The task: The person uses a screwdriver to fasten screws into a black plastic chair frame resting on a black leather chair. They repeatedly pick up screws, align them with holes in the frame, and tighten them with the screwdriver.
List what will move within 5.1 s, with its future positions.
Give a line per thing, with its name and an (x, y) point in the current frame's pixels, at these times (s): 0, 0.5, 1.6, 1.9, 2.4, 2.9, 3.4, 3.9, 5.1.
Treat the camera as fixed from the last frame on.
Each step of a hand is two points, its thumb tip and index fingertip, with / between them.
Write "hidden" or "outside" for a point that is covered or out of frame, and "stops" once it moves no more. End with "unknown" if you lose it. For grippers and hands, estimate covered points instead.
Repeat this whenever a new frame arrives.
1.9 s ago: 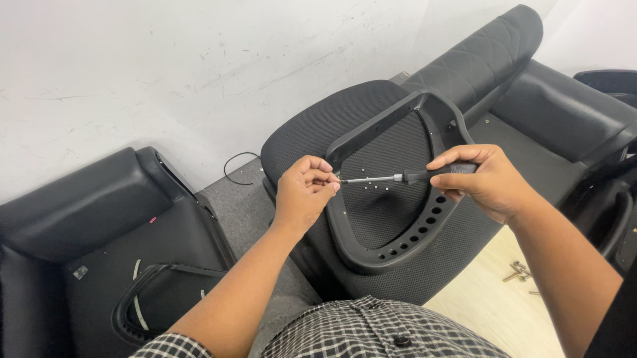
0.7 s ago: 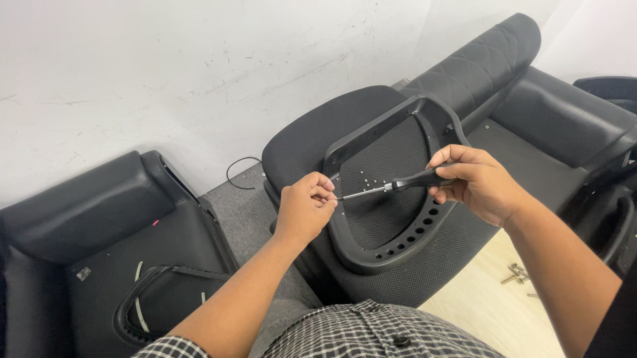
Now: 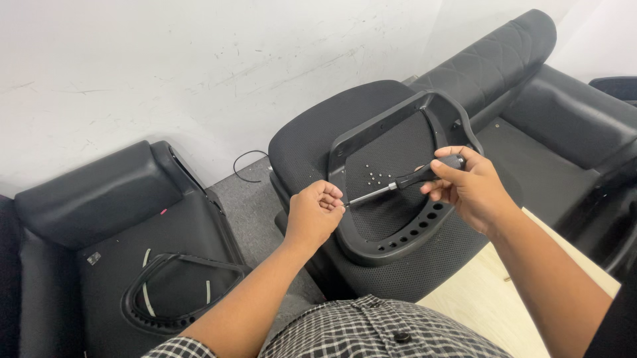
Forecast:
black-handled screwdriver: (403, 182) (411, 184) (422, 184) (420, 183) (420, 181) (420, 183) (419, 183) (435, 178) (433, 180)
black plastic chair armrest frame: (413, 233) (413, 233) (413, 233) (413, 233) (413, 233) (413, 233) (413, 233) (413, 233) (409, 221)
small screw: (345, 205) (352, 206) (362, 197) (360, 196) (361, 198) (364, 198) (374, 195) (371, 183) (368, 180)
left hand: (342, 206)/(340, 198) (350, 209)/(347, 200) (358, 198)/(360, 194) (357, 198)/(357, 193) (358, 201)/(358, 196) (364, 199)/(363, 195) (373, 194)/(369, 189) (350, 176)/(351, 192) (344, 182)/(339, 204)
right hand: (436, 161)/(436, 155) (443, 157)/(440, 159) (457, 164)/(453, 167) (456, 161)/(451, 165) (451, 160)/(450, 160) (452, 162)/(448, 165) (448, 164)/(444, 167) (472, 165)/(463, 174) (468, 168)/(462, 177)

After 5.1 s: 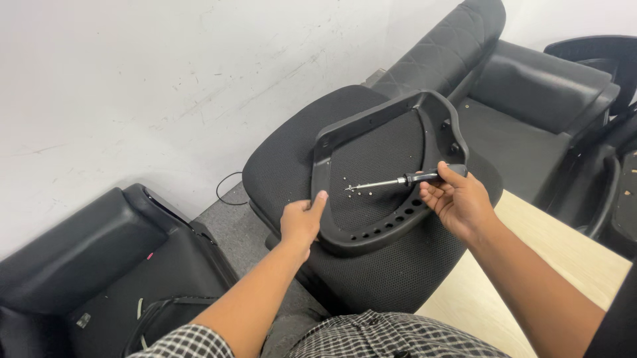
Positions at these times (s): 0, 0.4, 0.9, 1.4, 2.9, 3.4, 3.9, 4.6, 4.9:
black-handled screwdriver: (411, 178) (405, 177) (383, 183) (380, 179) (367, 182) (360, 180) (349, 183) (359, 185) (350, 182)
black plastic chair armrest frame: (394, 224) (387, 220) (384, 220) stops
small screw: (348, 189) (347, 201) (338, 223) (336, 220) (335, 222) (332, 223) (327, 228) stops
left hand: (325, 194)/(324, 217) (329, 216)/(338, 229) (327, 224)/(339, 228) (327, 224)/(341, 227) (323, 214)/(340, 228) (317, 207)/(338, 227) (306, 207)/(327, 228) stops
right hand: (443, 161)/(439, 171) (434, 151)/(434, 154) (400, 155)/(407, 146) (397, 153)/(402, 142) (376, 159)/(379, 143) (366, 152)/(364, 150) (363, 163)/(347, 155) (358, 157)/(374, 163) (363, 169)/(353, 160)

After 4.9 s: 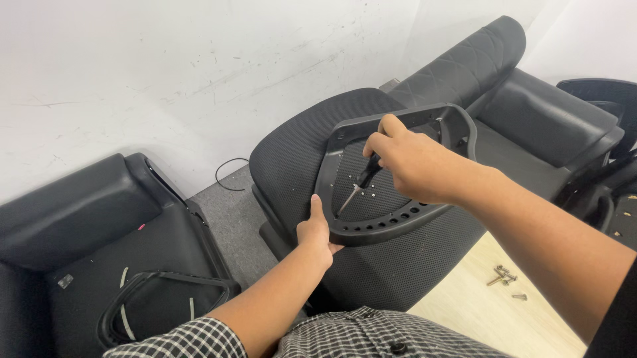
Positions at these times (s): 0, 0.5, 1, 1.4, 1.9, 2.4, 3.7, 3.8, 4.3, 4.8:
black-handled screwdriver: (367, 175) (359, 173) (361, 174) (365, 177) (352, 180) (360, 177) (349, 174) (349, 177) stops
left hand: (313, 197)/(328, 222) (313, 198)/(328, 223) (313, 198)/(326, 223) (315, 196)/(322, 220) (309, 194)/(316, 221) (308, 195)/(316, 222) (307, 196)/(318, 220) (308, 197)/(315, 221) stops
right hand: (382, 163)/(373, 155) (381, 161)/(364, 156) (394, 169)/(363, 156) (371, 159)/(371, 158) (350, 165)/(358, 164) (364, 158)/(383, 163) (364, 157)/(357, 152) (347, 155)/(358, 151) (344, 163)/(352, 160) (375, 173)/(349, 162)

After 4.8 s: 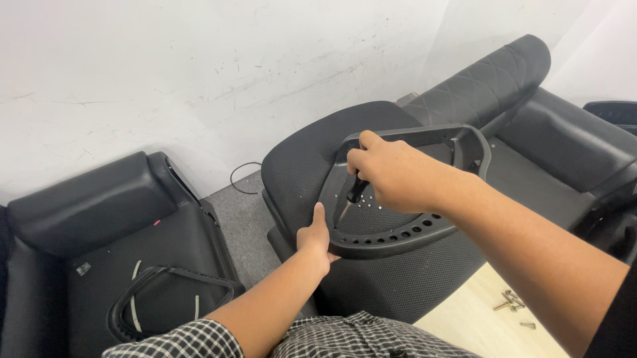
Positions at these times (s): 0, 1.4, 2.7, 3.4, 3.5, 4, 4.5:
black-handled screwdriver: (356, 189) (358, 198) (404, 223) (401, 221) stops
black plastic chair armrest frame: (388, 239) (389, 244) (383, 241) (377, 244) (376, 244) (369, 237) (361, 236)
left hand: (316, 204)/(322, 229) (316, 210)/(319, 236) (320, 227)/(331, 226) (317, 202)/(318, 216) (321, 208)/(322, 217) (320, 217)/(324, 216) (278, 183)/(308, 197)
right hand: (384, 183)/(359, 172) (362, 197)/(363, 181) (415, 233)/(426, 228) (414, 237)/(416, 228) (414, 237)/(417, 227) (410, 231)/(411, 219) (411, 232)/(412, 218)

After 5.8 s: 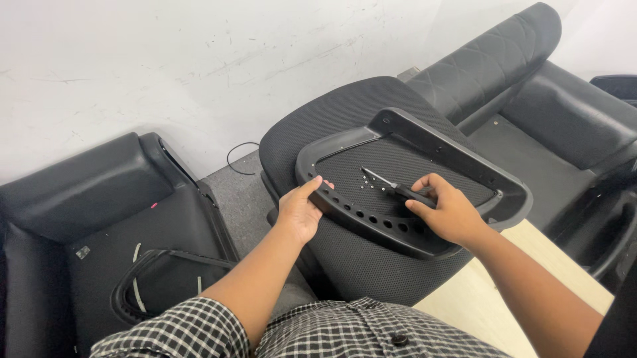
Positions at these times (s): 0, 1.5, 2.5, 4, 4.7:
black-handled screwdriver: (402, 190) (365, 197) (372, 204) (391, 175) (391, 175)
black plastic chair armrest frame: (360, 216) (346, 213) (342, 216) (349, 223) (349, 222)
left hand: (318, 176)/(321, 180) (317, 171)/(308, 171) (328, 187)/(320, 179) (326, 181)/(321, 207) (332, 202)/(329, 191)
right hand: (409, 204)/(416, 194) (375, 212)/(375, 203) (388, 224)/(390, 215) (367, 181)/(378, 179) (377, 182)/(375, 173)

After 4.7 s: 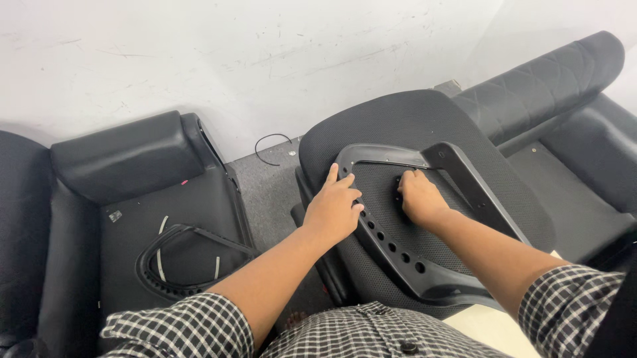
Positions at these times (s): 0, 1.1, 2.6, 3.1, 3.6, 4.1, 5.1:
black-handled screwdriver: (423, 189) (423, 189) (423, 189) (423, 189) (423, 189) (432, 212) (416, 192)
black plastic chair armrest frame: (375, 232) (377, 233) (378, 237) (385, 246) stops
small screw: hidden hidden (403, 200) (388, 219) (371, 210) (361, 206) (351, 202)
left hand: (361, 209)/(359, 197) (358, 212)/(357, 199) (362, 209)/(358, 199) (388, 216)/(387, 222) (368, 212)/(366, 219) (356, 200)/(360, 210) (345, 204)/(348, 205)
right hand: (405, 196)/(405, 186) (398, 195)/(404, 194) (405, 201)/(405, 206) (391, 222)/(389, 216) (417, 211)/(423, 200) (433, 233)/(442, 208) (456, 169)/(461, 169)

